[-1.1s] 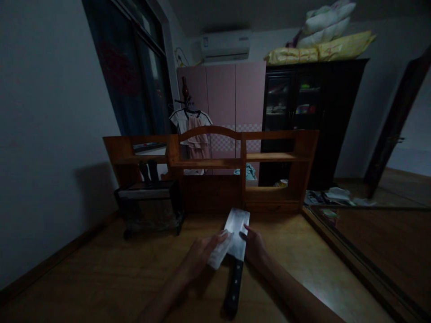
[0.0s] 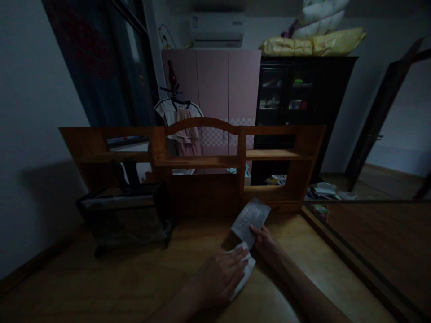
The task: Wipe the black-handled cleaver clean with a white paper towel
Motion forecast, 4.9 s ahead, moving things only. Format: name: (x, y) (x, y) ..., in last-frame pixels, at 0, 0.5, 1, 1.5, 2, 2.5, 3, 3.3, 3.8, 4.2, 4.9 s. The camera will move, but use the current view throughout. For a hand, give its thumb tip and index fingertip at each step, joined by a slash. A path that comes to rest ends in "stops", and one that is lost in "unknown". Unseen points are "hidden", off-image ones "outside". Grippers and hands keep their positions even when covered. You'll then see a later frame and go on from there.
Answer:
white paper towel: (244, 268) (241, 261) (241, 270) (242, 265) (242, 269) (239, 260) (238, 266) (227, 279) (238, 258) (232, 267) (224, 246)
left hand: (243, 276)/(254, 262) (235, 267)/(247, 251) (237, 275)/(250, 259) (237, 270)/(249, 256) (239, 281)/(251, 262) (236, 263)/(245, 249) (230, 276)/(248, 267) (222, 278)/(237, 277) (229, 268)/(248, 259) (224, 271)/(237, 275) (218, 247)/(226, 248)

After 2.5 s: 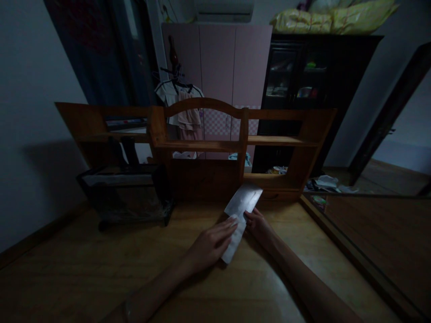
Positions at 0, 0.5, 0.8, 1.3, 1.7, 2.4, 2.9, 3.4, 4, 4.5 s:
white paper towel: (234, 239) (233, 244) (221, 255) (233, 238) (227, 245) (220, 226) (226, 248) (216, 261) (228, 248) (225, 240)
left hand: (231, 242)/(241, 229) (225, 253)/(242, 246) (217, 254)/(230, 254) (224, 246)/(242, 239) (219, 249)/(231, 252) (214, 227)/(222, 228) (221, 244)/(231, 249) (214, 250)/(222, 258) (223, 247)/(235, 250) (216, 236)/(227, 237)

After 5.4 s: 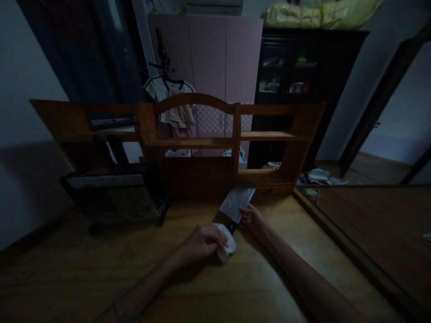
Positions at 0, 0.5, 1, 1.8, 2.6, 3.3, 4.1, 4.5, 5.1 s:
white paper towel: (226, 244) (217, 226) (233, 231) (227, 232) (218, 262) (233, 234) (233, 226) (232, 230) (232, 231)
left hand: (218, 244)/(227, 252) (209, 225)/(218, 223) (227, 234)/(235, 233) (220, 232)/(229, 226) (210, 253)/(224, 264) (223, 240)/(237, 233) (222, 238)/(237, 228) (223, 241)/(236, 234) (225, 241)/(239, 233)

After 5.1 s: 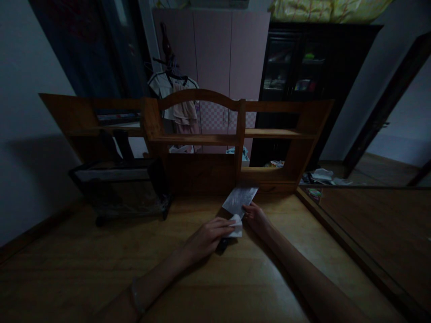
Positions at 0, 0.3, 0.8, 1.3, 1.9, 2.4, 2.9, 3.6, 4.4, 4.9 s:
white paper towel: (234, 227) (234, 226) (234, 228) (234, 231) (235, 229) (236, 230) (225, 235) (232, 228) (217, 253) (227, 222)
left hand: (227, 236)/(241, 229) (226, 235)/(243, 226) (227, 235)/(239, 230) (225, 238)/(239, 233) (224, 239)/(241, 231) (221, 240)/(243, 232) (227, 247)/(243, 250) (228, 236)/(241, 225) (213, 247)/(224, 252) (226, 233)/(238, 223)

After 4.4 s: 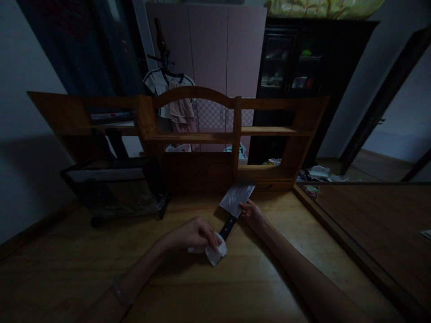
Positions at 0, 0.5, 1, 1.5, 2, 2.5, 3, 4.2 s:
white paper towel: (214, 250) (224, 219) (223, 228) (229, 228) (225, 243) (211, 241) (227, 230) (231, 225)
left hand: (210, 245)/(220, 250) (223, 231)/(235, 221) (221, 229)/(233, 217) (223, 234)/(236, 224) (221, 240)/(230, 243) (211, 236)/(219, 236) (222, 232)/(233, 224) (222, 234)/(234, 223)

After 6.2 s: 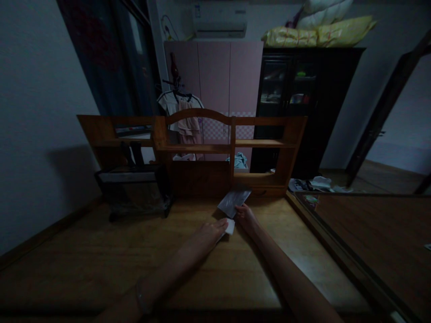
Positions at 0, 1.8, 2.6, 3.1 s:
white paper towel: (228, 227) (215, 224) (222, 233) (214, 243)
left hand: (223, 234)/(233, 226) (213, 228)/(222, 223) (211, 239)/(227, 234) (206, 246)/(217, 244)

